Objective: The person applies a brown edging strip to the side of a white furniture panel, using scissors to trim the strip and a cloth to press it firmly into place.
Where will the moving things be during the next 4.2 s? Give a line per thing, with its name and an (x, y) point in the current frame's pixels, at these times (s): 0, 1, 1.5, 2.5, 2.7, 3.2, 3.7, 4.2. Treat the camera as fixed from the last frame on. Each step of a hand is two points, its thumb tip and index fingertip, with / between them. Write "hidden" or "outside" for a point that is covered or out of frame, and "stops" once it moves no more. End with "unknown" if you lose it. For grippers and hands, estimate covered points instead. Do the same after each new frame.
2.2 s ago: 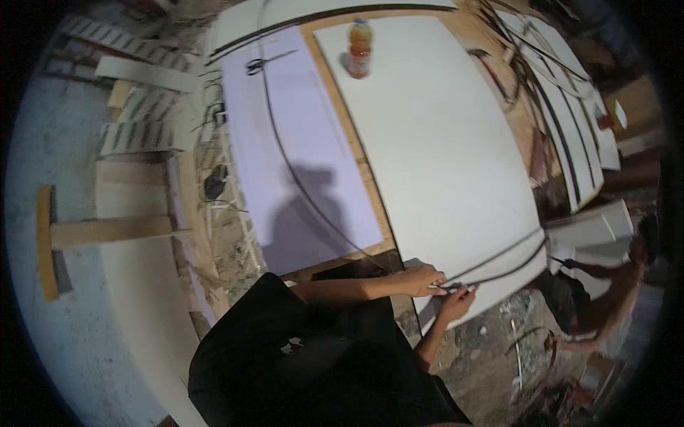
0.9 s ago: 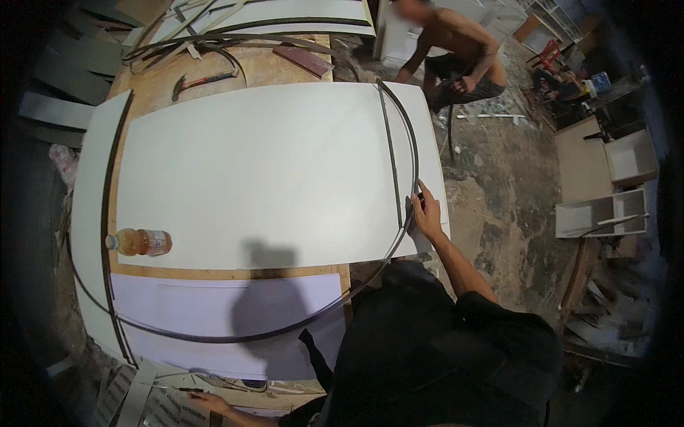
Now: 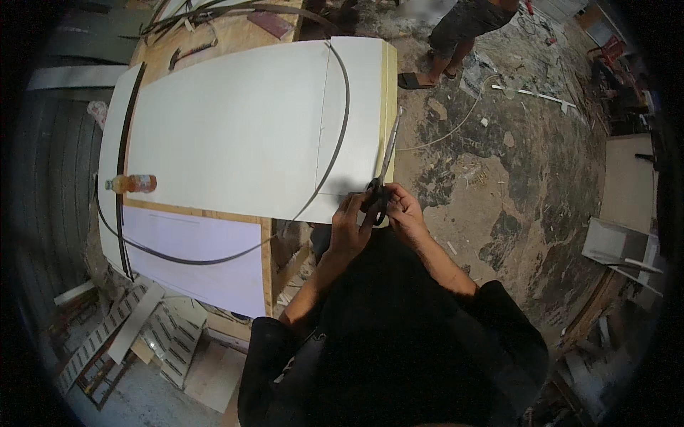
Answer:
black-handled scissors: (383, 179) (341, 39) (349, 29) (404, 26) (434, 63) (419, 203) (388, 238) (372, 229)
long brown edging strip: (267, 240) (249, 240) (258, 243) (276, 242) (277, 246) (268, 250) (266, 252) (275, 249)
left hand: (374, 207)/(369, 192) (319, 198)/(320, 197) (329, 203)/(329, 198) (329, 200)/(329, 197) (327, 200)/(327, 197) (324, 199)/(324, 196) (328, 196)/(329, 193) (325, 202)/(325, 198)
right hand: (385, 201)/(380, 186) (343, 56)/(358, 53) (351, 46)/(364, 42) (385, 33)/(396, 46) (418, 67)/(429, 83) (412, 208)/(410, 222) (394, 245)/(406, 259) (380, 229)/(403, 238)

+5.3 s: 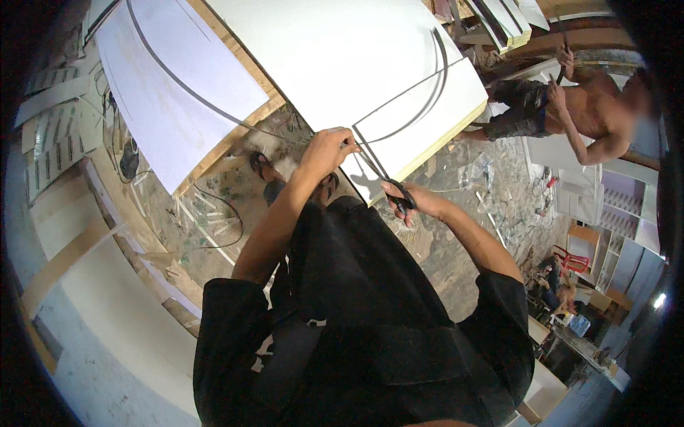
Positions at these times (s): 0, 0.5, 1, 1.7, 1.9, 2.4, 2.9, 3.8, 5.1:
black-handled scissors: (387, 180) (387, 180) (390, 207) (482, 80) (470, 71) (481, 78) (478, 78) (482, 83) (399, 181)
long brown edging strip: (273, 135) (278, 135) (270, 130) (278, 121) (279, 123) (290, 155) stops
left hand: (357, 147)/(350, 144) (355, 146)/(354, 144) (346, 145)/(348, 143) (351, 146)/(350, 143) (349, 150)/(347, 146) (346, 155)/(346, 151) (343, 163)/(344, 159) (340, 162)/(338, 160) (353, 167)/(358, 162)
right hand: (384, 184)/(396, 204) (378, 184)/(393, 207) (391, 221)/(392, 237) (469, 86)/(473, 93) (464, 83)/(471, 85) (471, 86)/(474, 87) (466, 85)/(467, 92) (478, 89)/(478, 92) (400, 178)/(421, 209)

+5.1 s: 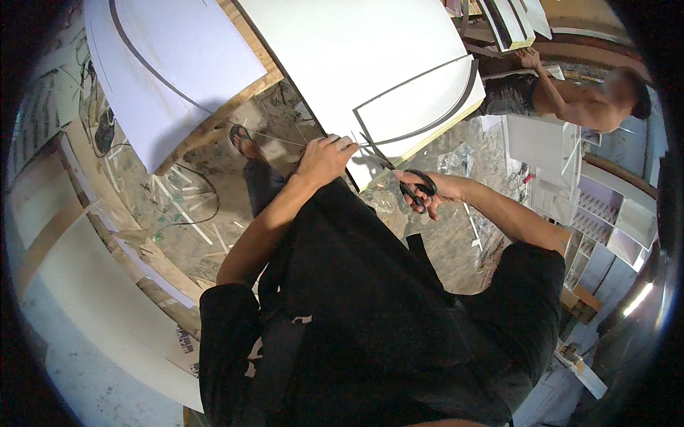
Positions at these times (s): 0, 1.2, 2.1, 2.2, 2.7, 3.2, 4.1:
black-handled scissors: (397, 172) (392, 169) (358, 162) (353, 159) (330, 161) (339, 163) (458, 61)
long brown edging strip: (283, 140) (271, 138) (144, 88) (124, 73) (104, 14) (104, 14) (220, 31)
short brown edging piece: hidden hidden (424, 102) (424, 102) (417, 65) outside outside
small pencil: hidden hidden hidden hidden (348, 62) outside hidden
left hand: (348, 152)/(354, 147) (346, 147)/(351, 137) (346, 101)/(326, 109) (345, 92)/(328, 107) (352, 81)/(345, 77) outside (315, 82)/(318, 66)
right hand: (399, 171)/(415, 202) (384, 175)/(404, 193) (358, 182)/(360, 194) (356, 180)/(355, 189) (323, 189)/(334, 195) (310, 169)/(318, 178) (443, 48)/(439, 56)

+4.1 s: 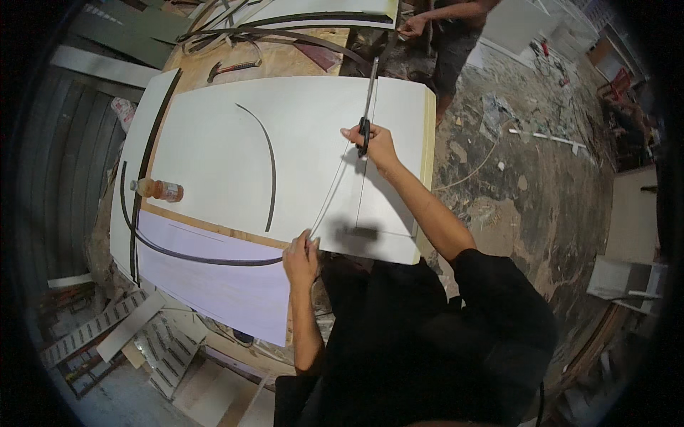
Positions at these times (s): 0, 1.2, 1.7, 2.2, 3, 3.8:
black-handled scissors: (366, 120) (369, 68) (365, 66) (390, 51) (436, 26) (436, 26)
long brown edging strip: (246, 263) (303, 289) stops
left hand: (317, 240)/(309, 229) (342, 258)/(340, 257) (343, 254)/(340, 251) (342, 251)/(340, 249) (340, 260)/(338, 255) (341, 262)/(331, 244)
right hand: (344, 134)/(353, 137) (366, 78)/(373, 72) (368, 75)/(373, 66) (367, 80)/(374, 77) (373, 81)/(375, 78) (370, 129)/(377, 113)

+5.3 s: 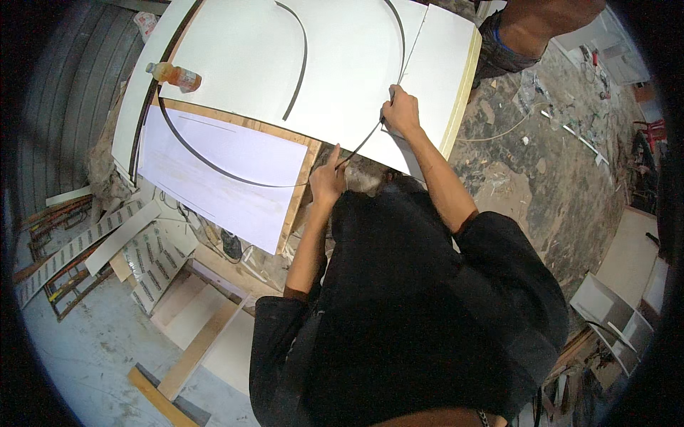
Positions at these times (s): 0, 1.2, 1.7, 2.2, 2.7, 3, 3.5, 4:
black-handled scissors: outside outside outside outside outside outside (416, 2) (444, 6)
long brown edging strip: (294, 186) (302, 183) (313, 190) (306, 192) (303, 190) (300, 186) (300, 180) (315, 192)
left hand: (343, 165)/(336, 145) (336, 171)/(335, 170) (341, 183)/(342, 179) (343, 190)/(345, 179) (344, 184)/(344, 178) (342, 179)/(341, 175) (347, 181)/(344, 178) (354, 182)/(350, 183)
right hand: (388, 101)/(392, 95) (401, 10)/(402, 3) outside outside outside (389, 0)/outside (413, 5)/outside (437, 7)/outside

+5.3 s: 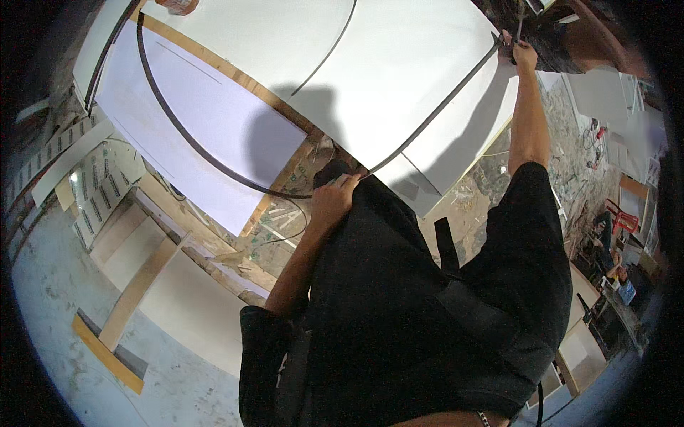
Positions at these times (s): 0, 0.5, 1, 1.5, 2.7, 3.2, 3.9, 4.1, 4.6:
black-handled scissors: (519, 32) (453, 206) (405, 199) (399, 189) (410, 213) (407, 188) (536, 131) (511, 72) (507, 35)
long brown edging strip: (308, 196) (310, 192) (320, 190) (315, 187) (213, 177) (170, 188) (284, 197) (297, 195) (326, 193)
small pencil: hidden hidden hidden hidden (353, 176) (344, 158) hidden hidden hidden
left hand: (353, 184)/(356, 176) (354, 182)/(359, 172) (363, 189)/(370, 173) (368, 186)/(368, 176) (344, 191)/(351, 175) (331, 189)/(339, 151) (342, 195)/(341, 180) (349, 189)/(346, 176) (361, 184)/(363, 175)
right hand: (507, 36)/(516, 42) (449, 207)/(448, 206) (391, 207)/(417, 204) (387, 198)/(411, 195) (400, 223)/(428, 210) (360, 219)/(388, 191) (497, 122)/(516, 117) (488, 67)/(498, 66) (485, 32)/(496, 38)

